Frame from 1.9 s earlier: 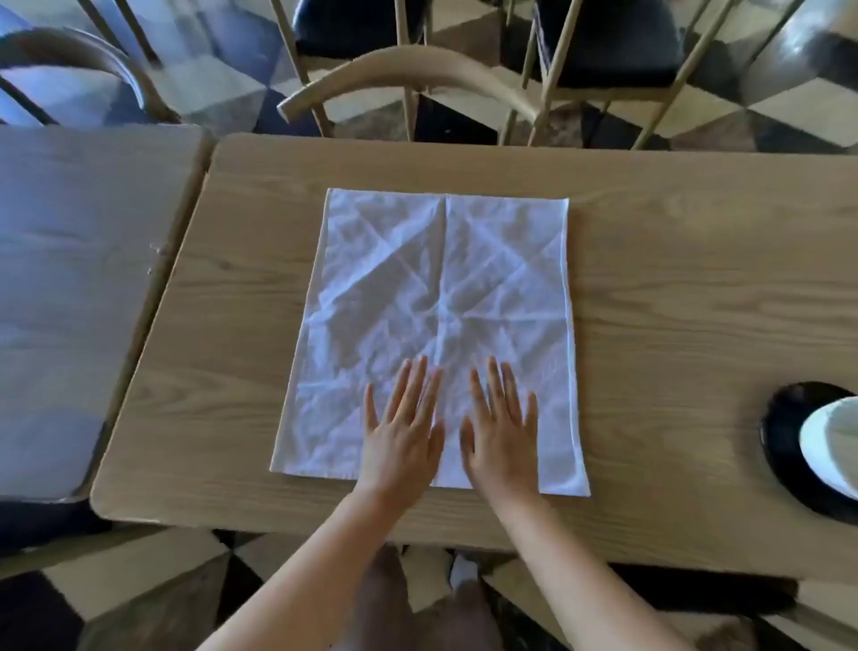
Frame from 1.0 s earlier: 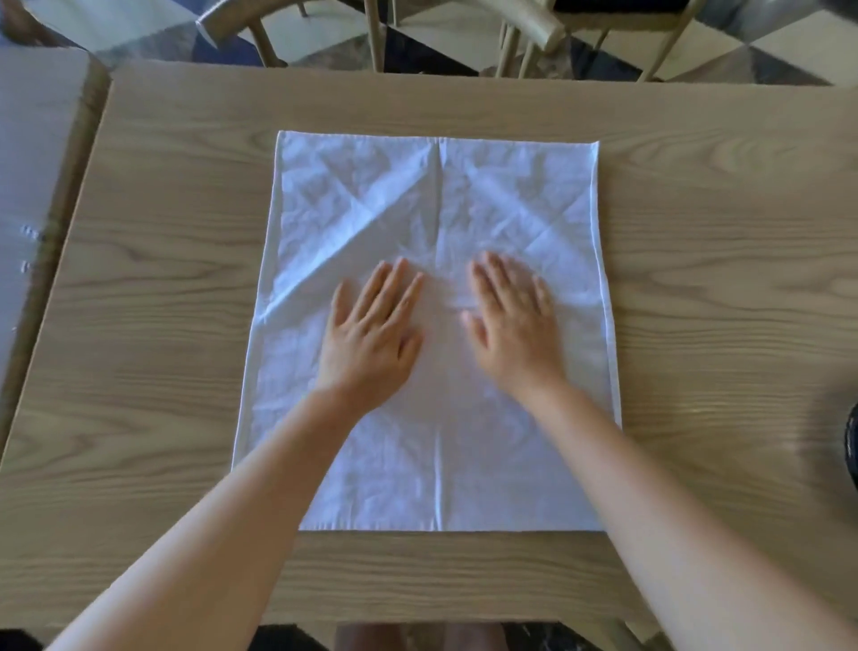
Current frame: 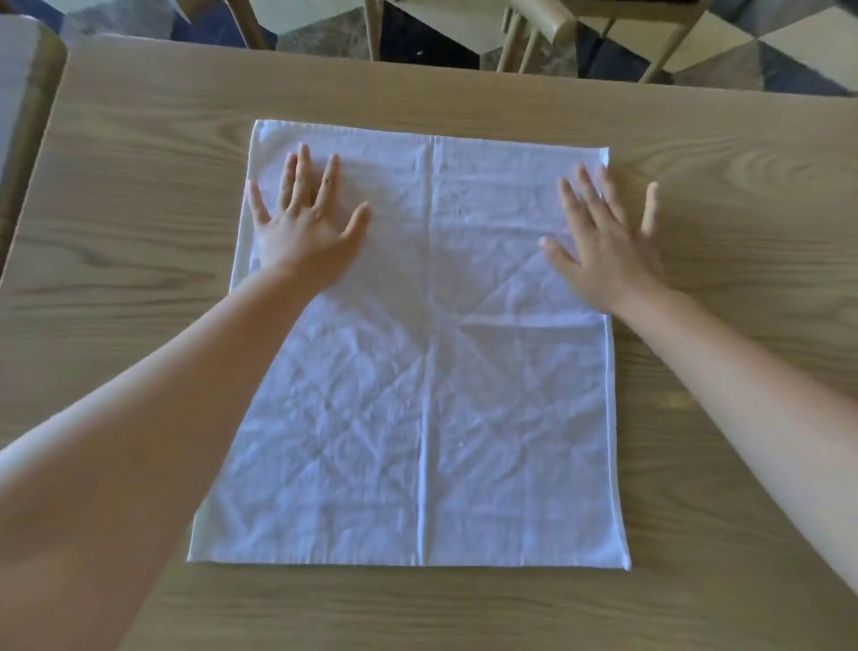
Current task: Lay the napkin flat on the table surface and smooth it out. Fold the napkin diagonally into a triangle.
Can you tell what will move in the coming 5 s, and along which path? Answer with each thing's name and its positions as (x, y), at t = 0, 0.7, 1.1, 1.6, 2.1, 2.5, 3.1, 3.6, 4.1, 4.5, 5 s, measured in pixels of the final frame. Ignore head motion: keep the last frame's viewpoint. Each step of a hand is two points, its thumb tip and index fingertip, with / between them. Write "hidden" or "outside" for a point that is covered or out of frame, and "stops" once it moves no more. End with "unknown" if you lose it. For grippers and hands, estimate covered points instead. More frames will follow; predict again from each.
white cloth napkin: (428, 329) (428, 329) (428, 329) (414, 321) (367, 302) (381, 296) (395, 324) stops
left hand: (362, 204)/(330, 149) (581, 569)/(545, 481) (556, 588)/(529, 490) (436, 472)/(438, 473) (254, 294)/(252, 309) (240, 274)/(232, 285) (284, 338)/(261, 276) (339, 474)/(319, 403) (353, 508)/(322, 433) (431, 389)/(418, 322) (354, 296)/(325, 232)
right hand: (544, 233)/(566, 178) (634, 543)/(620, 536) (631, 511)/(621, 518) (532, 350)/(530, 349) (316, 155)/(318, 159) (286, 151)/(289, 152) (312, 246)/(304, 188) (345, 373)/(344, 308) (489, 342)/(505, 282) (484, 306)/(504, 247) (585, 269)/(616, 220)

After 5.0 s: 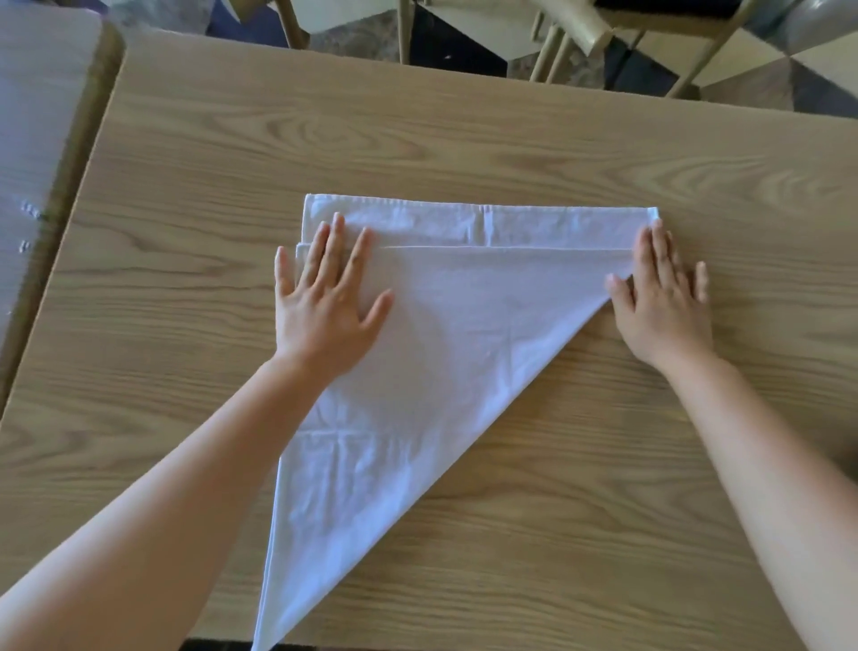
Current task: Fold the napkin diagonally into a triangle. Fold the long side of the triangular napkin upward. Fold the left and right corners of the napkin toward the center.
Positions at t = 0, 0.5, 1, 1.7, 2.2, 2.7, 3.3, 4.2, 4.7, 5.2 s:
white cloth napkin: (416, 356) (419, 351) (413, 364) (414, 376) (422, 368) (422, 368) (427, 350) (433, 419) (392, 383) (372, 372)
left hand: (386, 291)/(360, 228) (392, 240)/(400, 169) (362, 249)/(381, 240) (383, 311)/(374, 264) (476, 300)/(474, 243) (400, 251)/(333, 219) (429, 256)/(370, 193) (482, 312)/(446, 241) (410, 247)/(410, 221) (438, 302)/(425, 234)
right hand: (610, 277)/(644, 230) (585, 230)/(577, 175) (623, 232)/(612, 237) (633, 269)/(630, 248) (545, 268)/(558, 221) (630, 263)/(661, 232) (652, 317)/(664, 318) (709, 567)/(661, 537) (477, 277)/(473, 282) (432, 236)/(432, 242)

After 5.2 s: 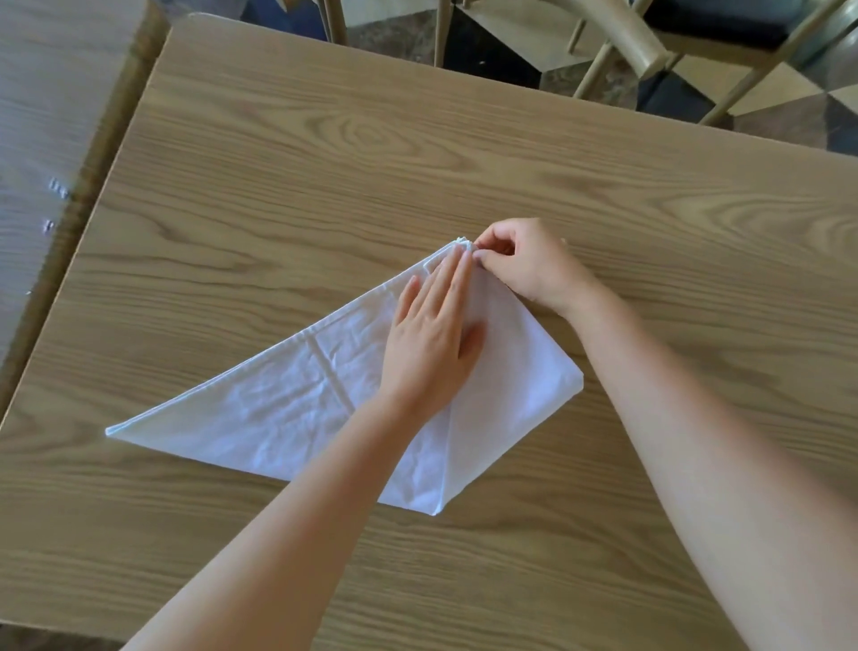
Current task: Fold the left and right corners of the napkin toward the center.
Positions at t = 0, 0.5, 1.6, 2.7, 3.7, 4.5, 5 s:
white cloth napkin: (395, 389) (387, 387) (383, 398) (383, 398) (404, 399) (447, 366) (439, 373)
left hand: (468, 321)/(463, 250) (483, 344)/(465, 287) (481, 463)/(487, 401) (230, 438)/(181, 391) (291, 365)/(275, 360) (407, 356)/(408, 300) (432, 354)/(420, 302)
right hand: (468, 251)/(468, 258) (457, 245)/(449, 212) (518, 381)/(521, 325) (466, 323)/(463, 259) (454, 315)/(458, 261) (456, 252)/(454, 256) (439, 273)/(430, 226)

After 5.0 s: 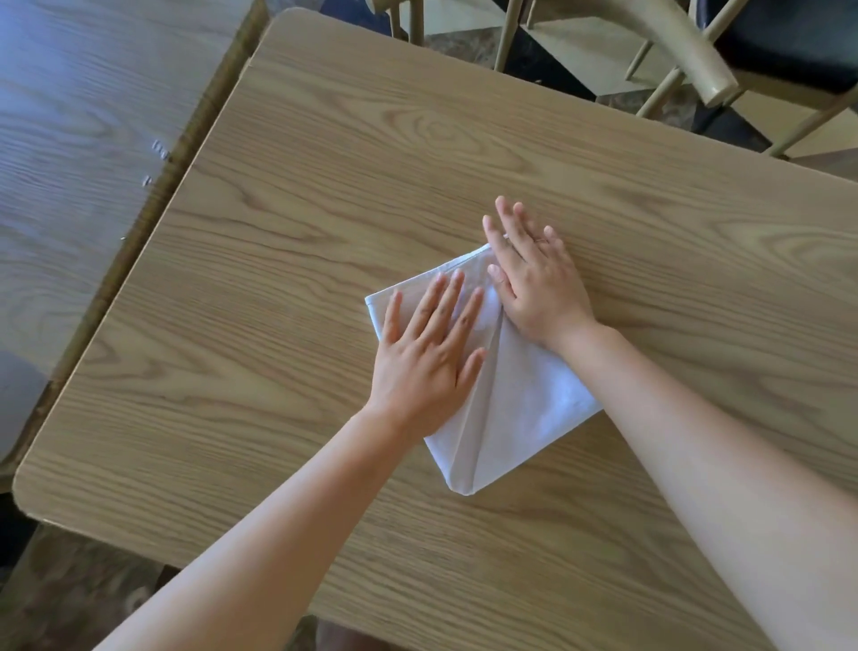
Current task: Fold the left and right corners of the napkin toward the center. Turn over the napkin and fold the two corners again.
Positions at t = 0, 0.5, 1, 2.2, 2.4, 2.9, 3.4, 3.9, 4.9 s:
white cloth napkin: (483, 362) (483, 362) (483, 362) (500, 368) (523, 360) outside (612, 421) (636, 523) (636, 523)
left hand: (478, 341)/(472, 291) (497, 435)/(492, 372) (470, 299)/(450, 239) (438, 298)/(447, 286) (460, 288)/(457, 278) (548, 141)/(558, 122) (495, 394)/(495, 359) (545, 499)/(546, 420) (466, 490)/(475, 489)
right hand: (493, 266)/(488, 222) (496, 262)/(494, 214) (497, 261)/(493, 211) (552, 323)/(558, 319) (562, 311)/(569, 311) (781, 177)/(788, 164) (605, 414)/(619, 352) (552, 449)/(565, 386) (570, 511)/(558, 517)

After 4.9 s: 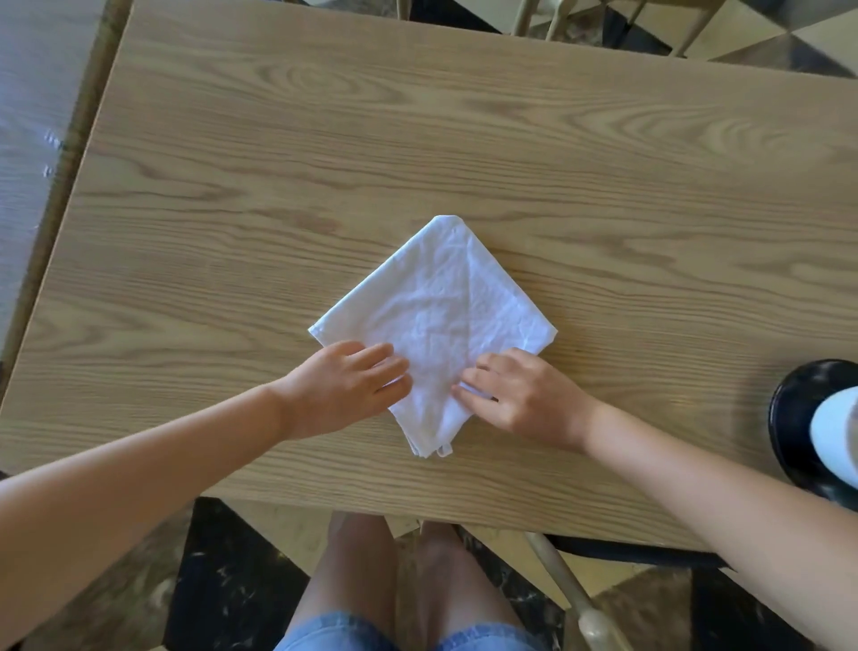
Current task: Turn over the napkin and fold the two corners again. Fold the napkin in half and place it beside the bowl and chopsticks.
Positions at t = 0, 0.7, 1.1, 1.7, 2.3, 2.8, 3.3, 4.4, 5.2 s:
white cloth napkin: (434, 332) (435, 331) (446, 290) (451, 288) (452, 293) (452, 293) (463, 290) (413, 286) (410, 293)
left hand: (385, 378)/(394, 376) (377, 377)/(388, 374) (397, 291)/(394, 291) (405, 273)/(410, 259) (463, 312)/(463, 256) (439, 313)/(452, 267) (451, 318)/(463, 267) (433, 229)/(436, 240) (353, 267)/(338, 211)
right hand: (475, 377)/(467, 385) (497, 369)/(487, 363) (506, 308)/(506, 305) (508, 278)/(512, 288) (482, 295)/(486, 251) (517, 307)/(517, 263) (525, 312)/(548, 303) (381, 303)/(363, 299) (434, 256)/(434, 210)

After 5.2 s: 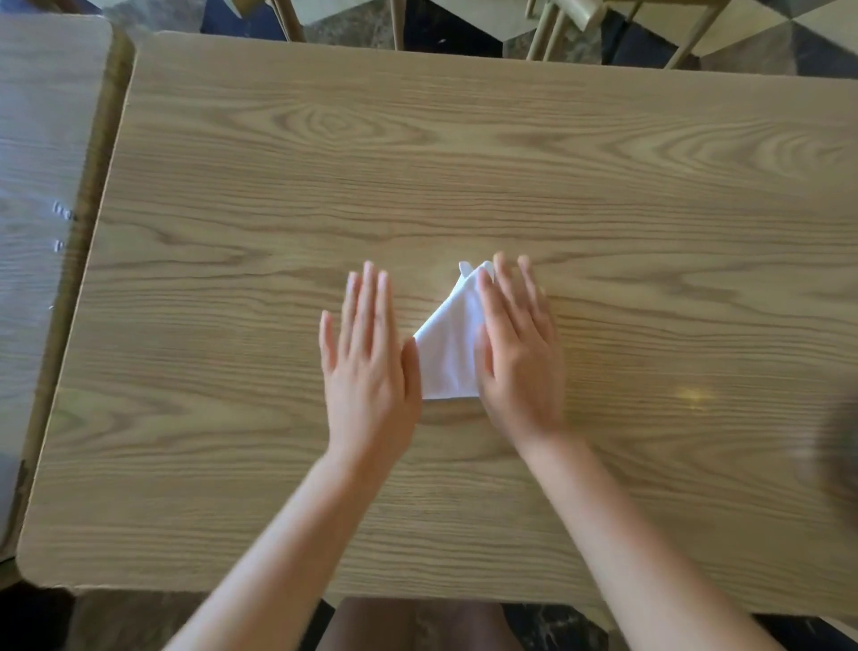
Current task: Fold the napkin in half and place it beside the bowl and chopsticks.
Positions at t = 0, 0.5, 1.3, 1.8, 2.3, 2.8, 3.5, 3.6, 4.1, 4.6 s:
white cloth napkin: (453, 349) (453, 349) (453, 349) (465, 373) (581, 387) outside outside outside outside outside
left hand: (402, 338)/(381, 277) (439, 365)/(434, 322) (434, 377)/(437, 359) (454, 354)/(459, 366) (570, 395)/(579, 379) outside outside unknown
right hand: (488, 317)/(485, 268) (457, 319)/(451, 278) (466, 380)/(467, 316) (489, 387)/(484, 324) (632, 398)/(621, 379) outside unknown

